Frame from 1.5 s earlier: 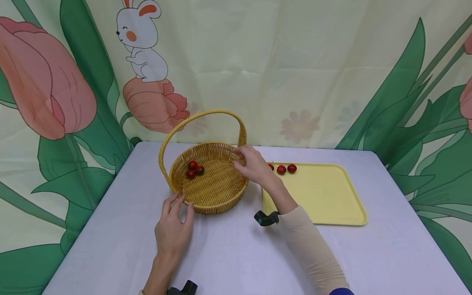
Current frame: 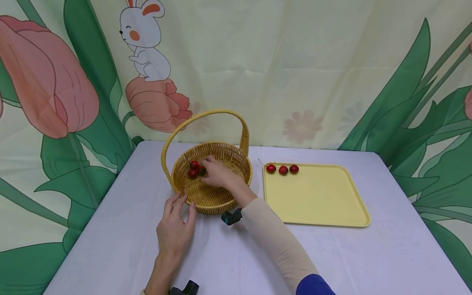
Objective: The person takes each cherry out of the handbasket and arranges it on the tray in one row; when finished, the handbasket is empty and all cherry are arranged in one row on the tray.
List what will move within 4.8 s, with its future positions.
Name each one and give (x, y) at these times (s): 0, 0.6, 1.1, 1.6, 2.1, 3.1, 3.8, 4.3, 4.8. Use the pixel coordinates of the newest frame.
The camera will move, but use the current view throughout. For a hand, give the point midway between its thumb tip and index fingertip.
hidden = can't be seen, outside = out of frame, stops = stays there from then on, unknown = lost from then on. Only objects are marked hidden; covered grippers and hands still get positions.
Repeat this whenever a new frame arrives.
red cherry: (202, 171) (205, 174) (207, 176) (207, 177) (206, 177) (214, 169) (242, 161) (273, 159) (295, 162)
right hand: (201, 171) (201, 177) (206, 182) (207, 180) (205, 181) (215, 170) (244, 162) (275, 159) (298, 161)

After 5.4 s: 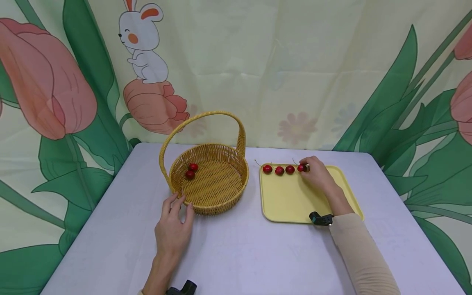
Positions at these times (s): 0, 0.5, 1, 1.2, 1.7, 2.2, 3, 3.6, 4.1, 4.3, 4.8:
right hand: (304, 168) (305, 169) (307, 165) (306, 162) (300, 157) (290, 157) (265, 157) (243, 159) (231, 163) (227, 165) (219, 167)

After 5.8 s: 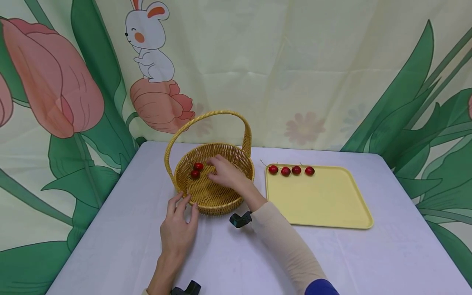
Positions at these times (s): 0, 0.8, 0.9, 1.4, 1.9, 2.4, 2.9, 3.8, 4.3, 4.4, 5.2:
red cherry: (195, 175) (195, 175) (194, 175) (197, 183) (198, 182) (201, 183) (208, 178) (211, 179) (216, 167) (218, 166) (266, 154)
right hand: (209, 169) (196, 181) (196, 180) (196, 184) (197, 185) (198, 186) (205, 181) (207, 182) (214, 169) (217, 167) (266, 155)

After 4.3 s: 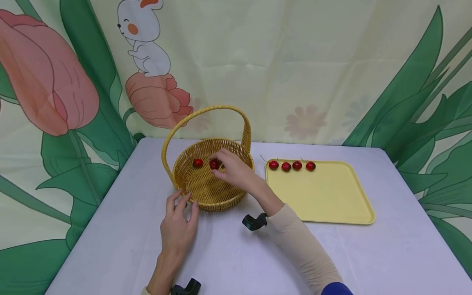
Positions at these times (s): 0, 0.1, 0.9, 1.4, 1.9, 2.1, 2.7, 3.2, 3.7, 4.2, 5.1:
red cherry: (215, 164) (217, 163) (266, 151) (308, 154) (324, 165) stops
right hand: (213, 166) (216, 164) (266, 151) (310, 154) (325, 164) (326, 166) (327, 159) (312, 146) (284, 144) (248, 148) (211, 161)

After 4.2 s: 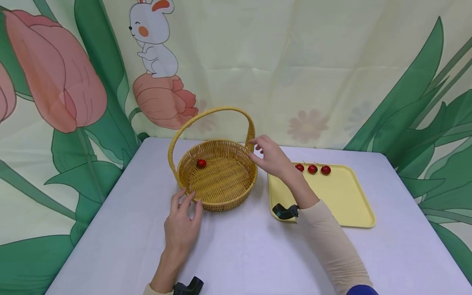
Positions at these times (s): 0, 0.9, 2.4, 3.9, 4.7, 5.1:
red cherry: (201, 164) (201, 164) (201, 164) (221, 154) (256, 148) (278, 147)
right hand: (252, 149) (214, 161) (201, 169) (219, 159) (255, 149) (277, 149)

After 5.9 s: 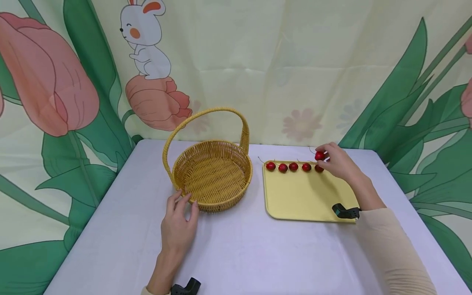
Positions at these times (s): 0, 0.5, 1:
red cherry: (319, 156) (332, 166) (331, 170)
right hand: (320, 157) (334, 165) (332, 170)

